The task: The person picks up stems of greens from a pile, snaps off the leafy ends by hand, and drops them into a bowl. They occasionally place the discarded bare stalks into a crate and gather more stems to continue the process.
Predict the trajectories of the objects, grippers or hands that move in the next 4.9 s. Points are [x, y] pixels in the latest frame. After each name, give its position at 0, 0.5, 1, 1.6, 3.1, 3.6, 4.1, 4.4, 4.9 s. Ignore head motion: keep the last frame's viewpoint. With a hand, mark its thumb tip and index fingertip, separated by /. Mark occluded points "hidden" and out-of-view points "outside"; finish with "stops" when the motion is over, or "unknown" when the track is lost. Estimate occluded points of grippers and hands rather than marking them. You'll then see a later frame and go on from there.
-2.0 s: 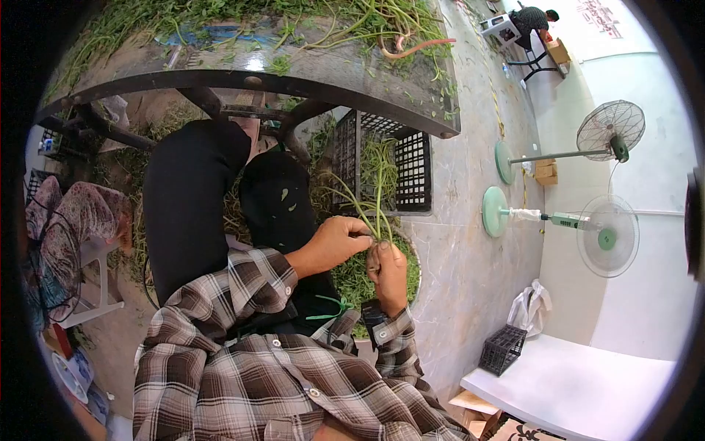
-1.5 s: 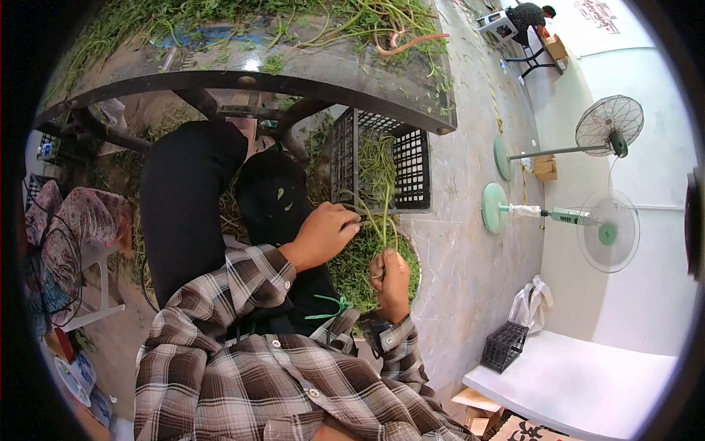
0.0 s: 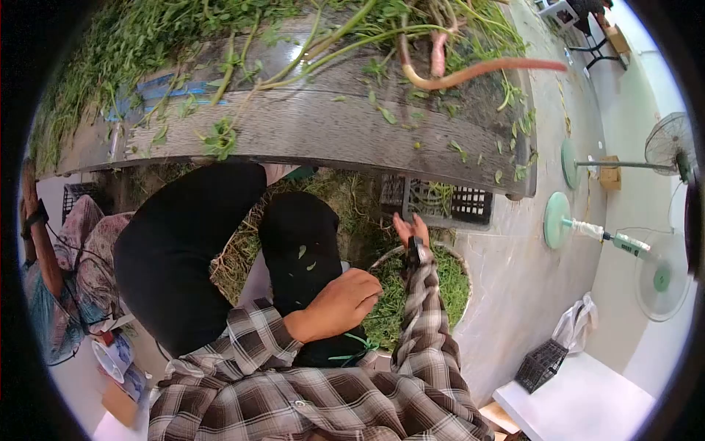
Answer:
left hand: [375, 301]/[379, 292] [379, 305]/[386, 298] [388, 358]/[393, 353] [361, 324]/[367, 319] [376, 337]/[379, 331] [370, 331]/[373, 326] [381, 333]/[383, 326] [382, 334]/[384, 327] [371, 322]/[374, 317]
right hand: [416, 214]/[401, 218] [406, 227]/[392, 226] [400, 315]/[390, 312] [401, 294]/[391, 294] [402, 306]/[397, 304] [395, 311]/[392, 308] [399, 316]/[395, 315] [398, 311]/[396, 309] [414, 279]/[410, 274]

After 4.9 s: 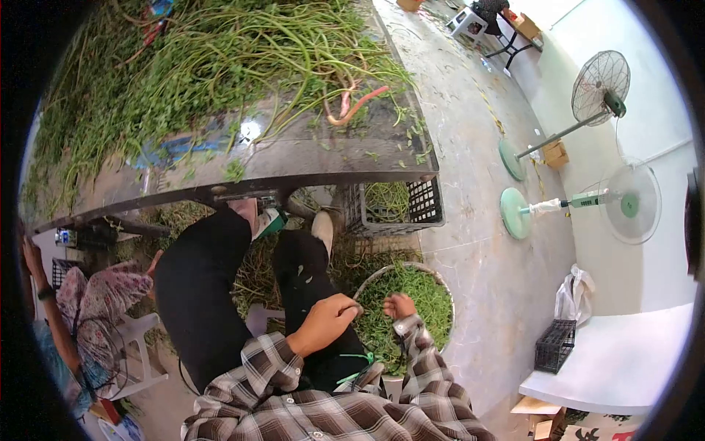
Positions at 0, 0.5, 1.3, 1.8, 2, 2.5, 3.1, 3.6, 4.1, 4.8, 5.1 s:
long thick curved green stem: hidden hidden hidden hidden hidden hidden [295, 29] outside outside outside outside
left hand: [356, 312]/[358, 311] [351, 300]/[349, 303] [299, 255]/[287, 238] [318, 219]/[333, 191] [193, 63]/[216, 19] [120, 122]/[123, 98] [99, 136]/[106, 112] [103, 139]/[110, 111] [120, 135]/[126, 110] [134, 125]/[140, 102] [141, 124]/[149, 101]
right hand: [392, 294]/[388, 292] [367, 239]/[371, 231] [348, 246]/[351, 238] [393, 261]/[390, 255] [408, 249]/[399, 239] [328, 19]/[311, 18] [291, 34]/[304, 34] outside outside outside outside

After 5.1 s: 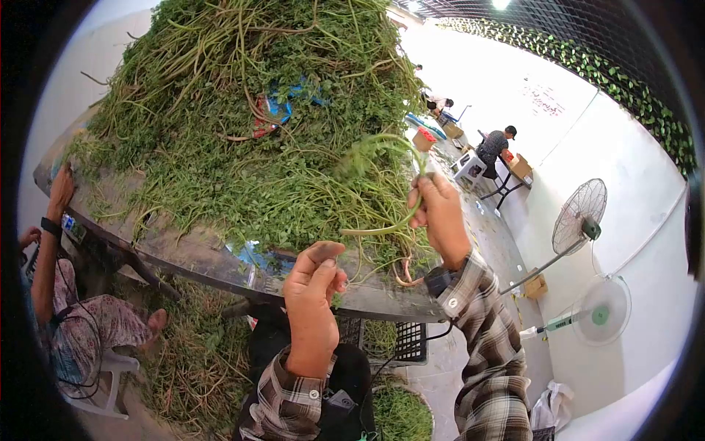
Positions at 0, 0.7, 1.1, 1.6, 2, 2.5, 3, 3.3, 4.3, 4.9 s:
long thick curved green stem: [420, 193] [352, 263] [342, 271] [338, 279] [327, 283] [309, 284] [307, 287] [300, 289] [286, 253] [320, 253]
left hand: [331, 261]/[334, 245] [335, 257]/[350, 258] [341, 257]/[346, 252] [326, 257]/[343, 267] [321, 257]/[336, 272] [318, 260]/[331, 280] [325, 265]/[332, 288] [323, 271]/[332, 292] [293, 255]/[311, 264] [330, 262]/[346, 272]
right hand: [423, 179]/[415, 185] [367, 246]/[358, 248] [370, 258]/[362, 260] [370, 275]/[359, 283] [360, 283]/[350, 293] [391, 282]/[388, 275] [399, 269]/[388, 281] [387, 266]/[382, 283] [374, 346]/[361, 348] [359, 323]/[365, 320]

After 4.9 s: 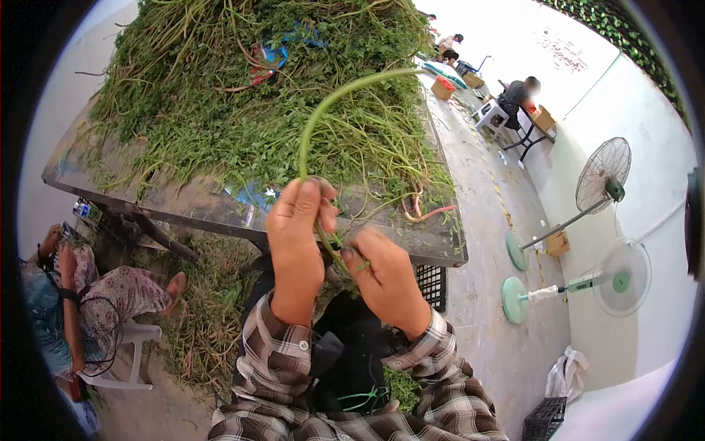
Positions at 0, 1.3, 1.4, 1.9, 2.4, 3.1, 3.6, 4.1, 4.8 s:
long thick curved green stem: [303, 176] [291, 168] [289, 169] [222, 170] [254, 169] [268, 176] [305, 182] [323, 192] [253, 186]
handful of leafy green sprigs: hidden hidden hidden [408, 279] [405, 281] [364, 283] [368, 264] [376, 254] [396, 263]
left hand: [311, 183]/[332, 195] [290, 176]/[311, 194] [289, 177]/[310, 194] [219, 176]/[240, 184] [253, 177]/[271, 189] [276, 182]/[304, 200] [315, 192]/[335, 221] [332, 197]/[350, 226] [257, 184]/[281, 202]
right hand: [351, 256]/[358, 253] [343, 275]/[333, 253] [340, 276]/[334, 259] [406, 289]/[405, 295] [392, 285]/[389, 284] [358, 283]/[358, 270] [365, 267]/[368, 265] [373, 253]/[379, 254] [406, 245]/[398, 247]

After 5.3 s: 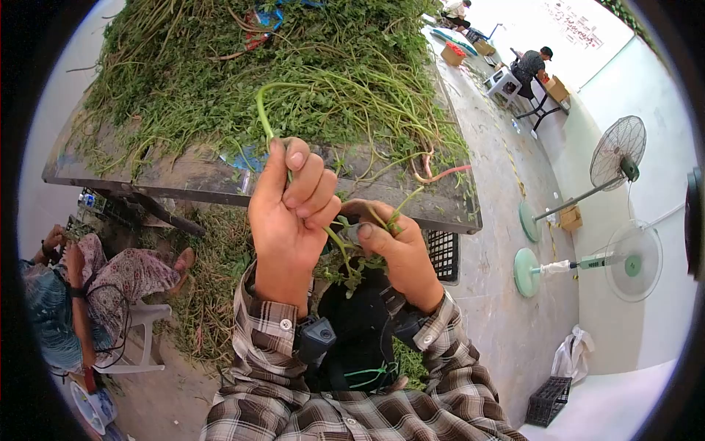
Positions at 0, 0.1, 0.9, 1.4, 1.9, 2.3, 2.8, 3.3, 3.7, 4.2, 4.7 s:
long thick curved green stem: [271, 138] [279, 137] [239, 139] [277, 140] [291, 147] [363, 169] [441, 235] [476, 245] [494, 264] [493, 283] [475, 254]
handful of leafy green sprigs: [388, 225] [380, 232] [367, 270] [396, 253] hidden hidden hidden hidden hidden hidden hidden
left hand: [271, 140]/[293, 162] [280, 140]/[300, 165] [239, 142]/[265, 161] [277, 148]/[310, 175] [294, 141]/[320, 168] [376, 168]/[387, 198] [433, 251]/[419, 254] [419, 250]/[415, 237] [412, 220]/[412, 206] [403, 209]/[404, 202] [399, 208]/[400, 204]
right hand: [362, 225]/[349, 212] [350, 232]/[341, 217] [343, 276]/[332, 265] [390, 256]/[386, 262] [459, 334]/[461, 333] [462, 307]/[457, 307] [469, 222]/[446, 207] [510, 234]/[496, 238] [516, 260]/[505, 262] [513, 277]/[503, 281] [479, 258]/[475, 257]

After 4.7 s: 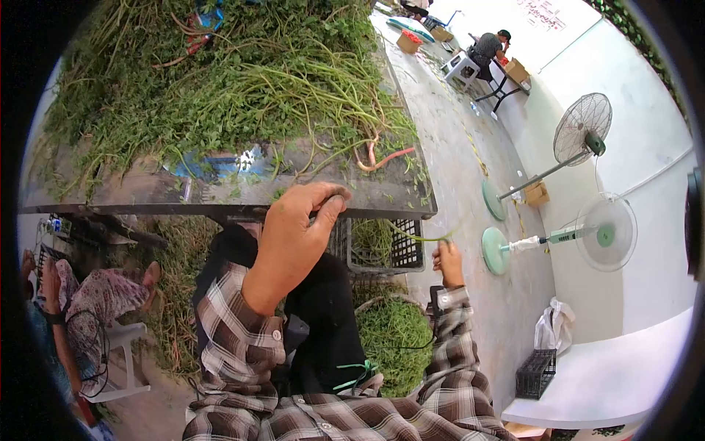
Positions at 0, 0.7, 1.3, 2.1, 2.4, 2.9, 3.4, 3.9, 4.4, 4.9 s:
short thin green stem: hidden hidden [362, 110] [363, 107] [398, 100] [423, 111] [350, 163] [367, 177] [482, 227] hidden
left hand: [334, 201]/[337, 196] [320, 195]/[323, 189] [313, 186]/[318, 183] [306, 187]/[311, 180] [309, 189]/[313, 181] [313, 190]/[316, 175] [340, 201]/[334, 162] [334, 202]/[337, 203] [264, 165]/[278, 167] [348, 196]/[355, 202]
right hand: [439, 243]/[435, 242] [422, 134]/[409, 131] [369, 117]/[364, 112] [385, 101]/[381, 111] [421, 77]/[407, 88] [453, 82]/[431, 89] [378, 129]/[351, 143] [403, 143]/[375, 153] [510, 222]/[487, 223] [430, 249]/[430, 237]

